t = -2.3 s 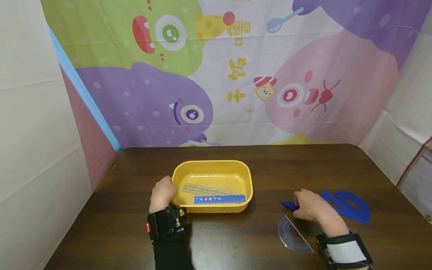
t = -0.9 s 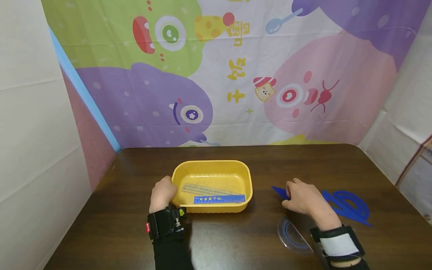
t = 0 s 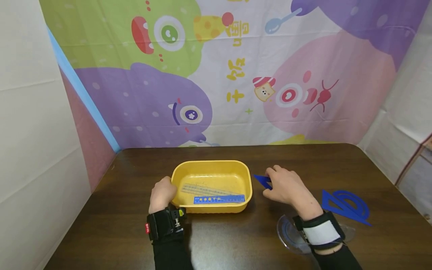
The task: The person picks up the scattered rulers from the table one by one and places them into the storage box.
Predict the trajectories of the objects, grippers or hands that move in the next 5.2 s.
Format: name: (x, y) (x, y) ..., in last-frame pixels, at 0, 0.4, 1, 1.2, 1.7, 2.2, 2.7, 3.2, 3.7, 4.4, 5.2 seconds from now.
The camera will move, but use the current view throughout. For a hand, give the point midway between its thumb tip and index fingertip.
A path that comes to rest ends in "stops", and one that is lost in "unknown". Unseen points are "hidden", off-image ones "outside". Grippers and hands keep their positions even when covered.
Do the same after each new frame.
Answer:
small blue isosceles set square: (267, 182) (257, 180) (244, 180) (238, 180) (226, 183) (220, 188) (222, 189) (224, 193) (225, 196) (229, 196) (229, 196)
right hand: (262, 182) (253, 179) (240, 179) (234, 179) (224, 182) (219, 187) (221, 189) (222, 191) (224, 187) (240, 174) (267, 174)

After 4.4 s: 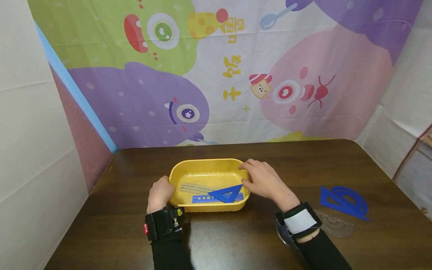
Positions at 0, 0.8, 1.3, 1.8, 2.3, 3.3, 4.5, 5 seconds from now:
right hand: (238, 172) (265, 172) (282, 174) (297, 178) (314, 185) (337, 193) unknown

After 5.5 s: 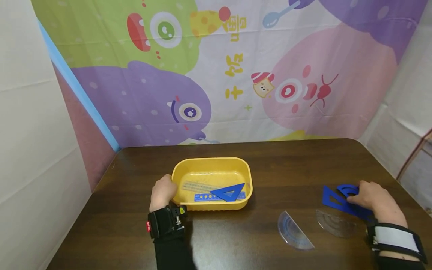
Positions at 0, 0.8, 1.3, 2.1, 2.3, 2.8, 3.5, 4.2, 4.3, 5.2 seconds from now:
blue protractor: (352, 191) (329, 177) (311, 171) (290, 171) (284, 170) (271, 170) (253, 175) (238, 181) (235, 181) (222, 188)
right hand: (346, 190) (321, 176) (303, 171) (285, 170) (279, 170) (268, 169) (251, 175) (238, 181) (236, 181) (223, 188)

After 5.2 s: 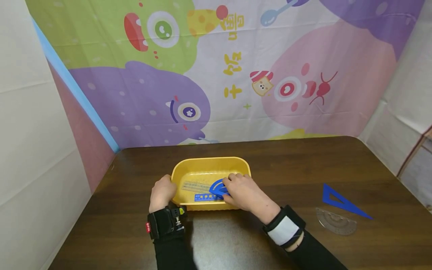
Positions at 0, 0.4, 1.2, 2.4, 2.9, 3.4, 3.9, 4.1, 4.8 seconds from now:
blue protractor: (221, 187) (220, 187) (221, 194) (225, 196) stops
right hand: (222, 187) (220, 186) (221, 186) (251, 171) (263, 173) (278, 172) (291, 175) (297, 176) (313, 183)

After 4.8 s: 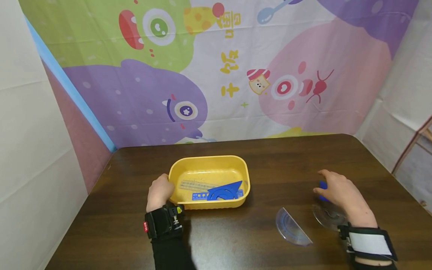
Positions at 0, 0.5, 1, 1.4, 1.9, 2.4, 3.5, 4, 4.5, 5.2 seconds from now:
long blue 30-60 set square: (325, 192) (325, 192) (328, 191) (327, 191) (327, 192) (325, 193) (324, 192) (324, 193) (321, 189) (303, 185)
right hand: (310, 181) (317, 184) (318, 188) (316, 189) (317, 190) (316, 190) (318, 187) (317, 184) (313, 181) (295, 179)

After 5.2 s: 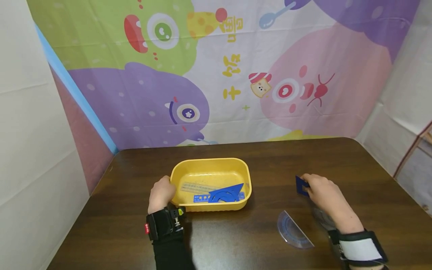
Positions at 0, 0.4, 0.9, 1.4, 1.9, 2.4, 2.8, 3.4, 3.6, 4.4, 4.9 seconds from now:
long blue 30-60 set square: (304, 187) (290, 182) (277, 176) (263, 171) (248, 173) (229, 181) (221, 185) (216, 191) (214, 192) (213, 196) (218, 194)
right hand: (297, 182) (286, 178) (273, 170) (259, 164) (244, 165) (228, 174) (220, 178) (214, 184) (213, 186) (211, 189) (224, 182)

